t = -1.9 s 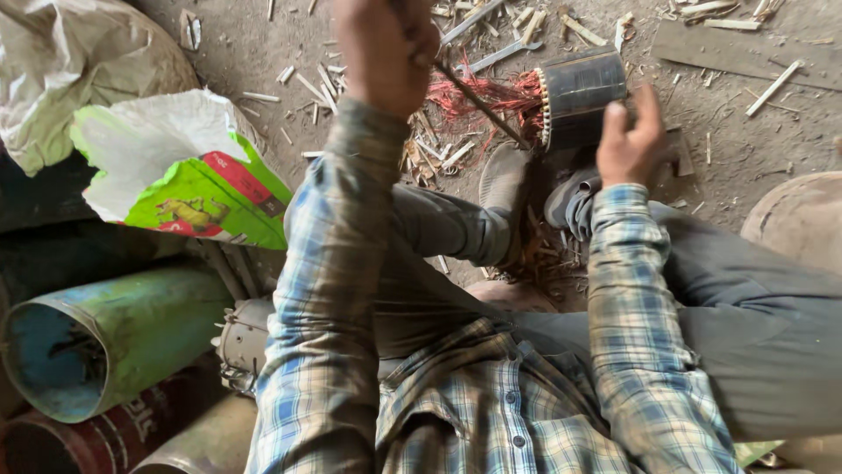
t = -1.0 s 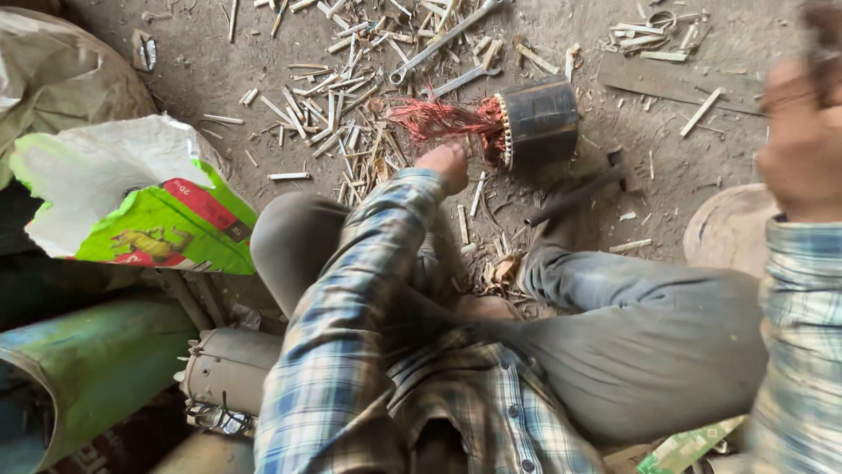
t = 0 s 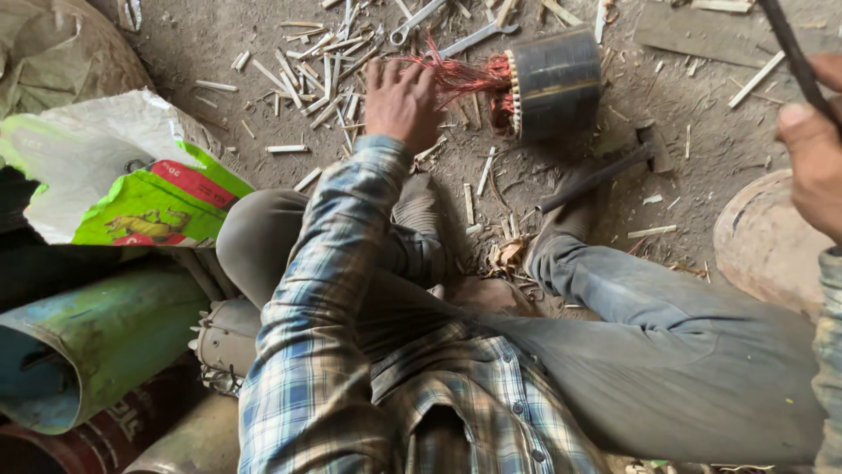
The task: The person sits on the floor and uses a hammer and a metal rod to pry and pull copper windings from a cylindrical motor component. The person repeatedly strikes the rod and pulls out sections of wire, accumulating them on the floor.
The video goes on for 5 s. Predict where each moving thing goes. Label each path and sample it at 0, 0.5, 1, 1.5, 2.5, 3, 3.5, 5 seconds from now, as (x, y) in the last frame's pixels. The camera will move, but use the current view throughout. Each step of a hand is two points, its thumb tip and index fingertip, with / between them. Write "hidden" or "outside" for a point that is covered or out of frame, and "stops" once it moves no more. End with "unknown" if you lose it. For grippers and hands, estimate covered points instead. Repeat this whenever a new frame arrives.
cylindrical motor stator with copper windings: (553, 86) (553, 86) (553, 86) (553, 86) (559, 68) (540, 48) (538, 35) (543, 46)
metal rod: (796, 59) (727, 43) (758, 31) (735, 84) (648, 129) (613, 148) (598, 118) (574, 122)
left hand: (437, 113)/(425, 82) (461, 84)/(459, 49) (463, 87)/(474, 79) (494, 115)/(508, 92) (506, 82)/(507, 114) (473, 58)/(504, 65) (509, 76)/(494, 82) (502, 96)/(507, 95)
right hand: (789, 110)/(799, 85) (759, 98)/(770, 61) (731, 73)/(742, 59) (699, 96)/(689, 87) (644, 133)/(638, 144) (648, 163)/(606, 159) (650, 161)/(626, 133) (612, 149)/(603, 131)

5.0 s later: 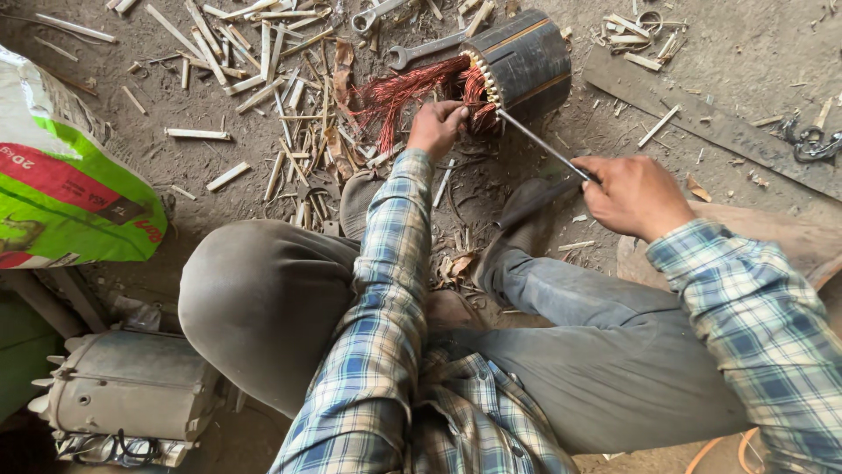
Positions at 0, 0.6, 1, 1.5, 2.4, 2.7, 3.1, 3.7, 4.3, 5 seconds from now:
metal rod: (550, 151) (543, 152) (542, 151) (541, 151) (520, 157) (537, 152) (520, 161) (537, 167) (513, 153) (507, 146)
left hand: (467, 109)/(467, 107) (496, 132)/(468, 110) (500, 129)/(470, 109) (501, 130)/(470, 112) (496, 114)/(478, 94) (494, 123)/(475, 102) (494, 138)/(472, 114) (479, 146)/(450, 104) (455, 91)/(460, 70) (521, 98)/(526, 98)
right hand: (586, 183)/(574, 163) (580, 185)/(568, 163) (581, 185)/(571, 165) (579, 183)/(567, 164) (535, 190)/(537, 175) (566, 182)/(570, 171) (537, 175)/(539, 173) (565, 185)/(572, 183) (539, 177)/(541, 173) (534, 164)/(537, 160)

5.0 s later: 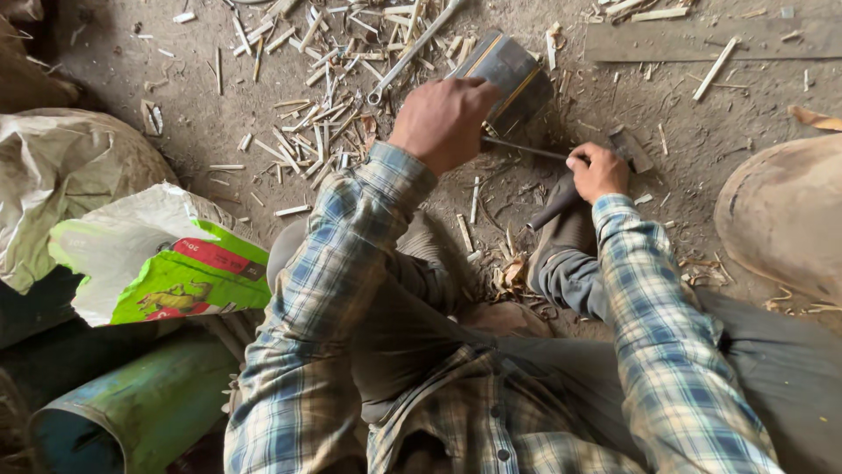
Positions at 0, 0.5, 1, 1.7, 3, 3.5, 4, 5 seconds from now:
metal rod: (533, 149) (524, 154) (526, 145) (521, 149) (506, 147) (501, 144) (508, 156) (511, 158)
hammer: (566, 199) (566, 199) (566, 199) (614, 165) (654, 205) (647, 197) (647, 185) (540, 128)
left hand: (471, 107)/(479, 104) (530, 184)/(531, 161) (574, 159)/(569, 147) (570, 159)/(561, 160) (557, 156)/(547, 165) (548, 156)/(542, 153) (538, 182)/(550, 172) (556, 193)/(544, 201)
right hand: (566, 157)/(571, 152) (564, 160)/(569, 152) (571, 141)/(584, 132) (588, 168)/(626, 163) (641, 194)/(647, 181) (632, 184)/(639, 170) (633, 173)/(639, 157) (553, 140)/(555, 115)

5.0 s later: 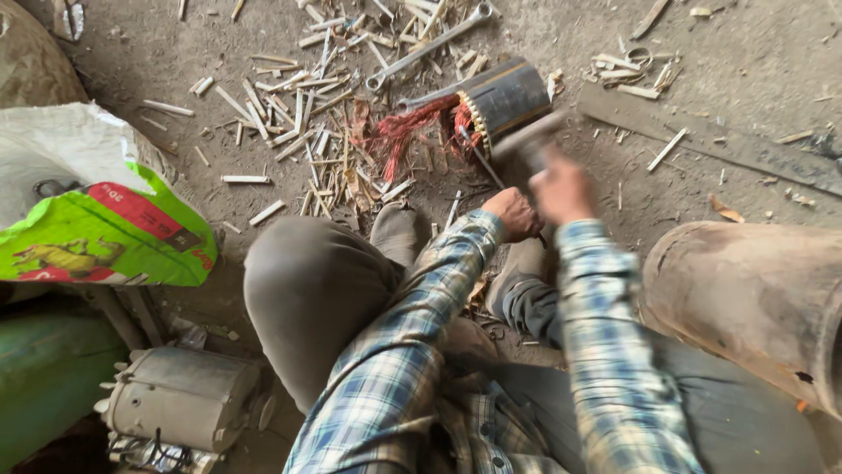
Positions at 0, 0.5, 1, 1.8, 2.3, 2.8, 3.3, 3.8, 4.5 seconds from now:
metal rod: (497, 180) (496, 185) (491, 196) (481, 205) (468, 193) (473, 180) (480, 154) (481, 89) (524, 97)
hammer: (539, 161) (560, 159) (543, 180) (554, 177) (542, 191) (578, 234) (560, 227) stops
left hand: (532, 223)/(518, 228) (532, 226)/(518, 230) (531, 233)/(519, 238) (514, 244)/(504, 247) (503, 237)/(498, 237) (507, 223)/(495, 220) (524, 171)/(502, 179) (498, 79)/(487, 91) (564, 93)/(536, 110)
right hand: (540, 174)/(546, 152) (555, 169)/(561, 164) (543, 198)/(548, 176) (557, 202)/(567, 174) (540, 206)/(548, 178) (569, 221)/(589, 196) (514, 172)/(514, 151) (481, 144)/(489, 109) (531, 227)/(562, 227)

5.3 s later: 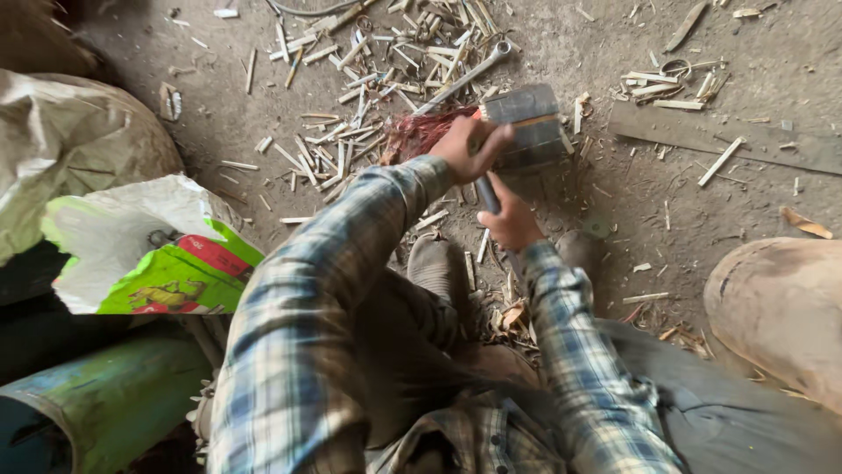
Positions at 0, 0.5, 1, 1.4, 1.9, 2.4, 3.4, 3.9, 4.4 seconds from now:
metal rod: (474, 145) (502, 161) (475, 126) (453, 98) hidden hidden (385, 147) (367, 142) (253, 140)
hammer: (485, 191) (715, 187) (488, 173) (618, 207) (589, 248) stops
left hand: (524, 130)/(518, 140) (533, 147)/(530, 157) (488, 145)/(492, 147) (472, 85)/(458, 108) (429, 150)/(426, 122) (330, 138)/(330, 141) (448, 147)/(454, 154) (437, 145)/(433, 152) (332, 108)/(320, 113)
right hand: (480, 211)/(489, 166) (672, 187)/(741, 181) (480, 200)/(481, 166) (596, 211)/(634, 193) (570, 248)/(605, 231) (572, 249)/(602, 231) (572, 248)/(598, 231) (572, 247)/(597, 231) (574, 245)/(610, 232)

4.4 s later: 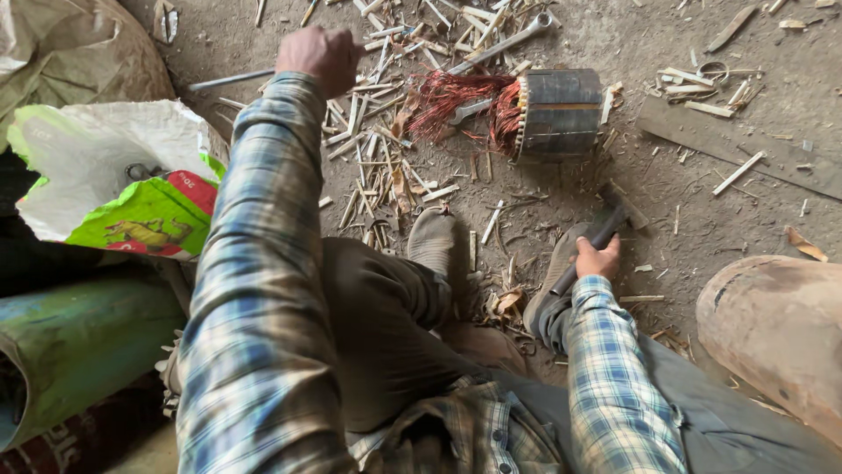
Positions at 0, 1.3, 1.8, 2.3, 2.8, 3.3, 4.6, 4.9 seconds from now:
cylindrical motor stator with copper windings: (559, 116) (559, 116) (559, 116) (559, 116) (559, 116) (559, 116) (546, 108) (547, 131)
metal rod: (263, 74) (380, 139) (374, 148) (343, 132) (349, 120) (317, 122) (434, 218) (419, 222)
hammer: (599, 237) (671, 192) (559, 155) (480, 141) (445, 161) (599, 182) (623, 226) (623, 226)
left hand: (355, 51)/(340, 55) (455, 148)/(438, 163) (447, 168)/(430, 174) (422, 141)/(405, 155) (421, 134)/(414, 145) (400, 117)/(393, 132) (541, 292)/(524, 288) (530, 296)/(514, 293)
right hand: (580, 237)/(617, 228) (621, 194)/(652, 198) (536, 167)/(545, 169) (464, 165)/(482, 157) (446, 187)/(457, 180) (570, 185)/(598, 185) (512, 116)/(574, 83) (512, 155)/(555, 106)

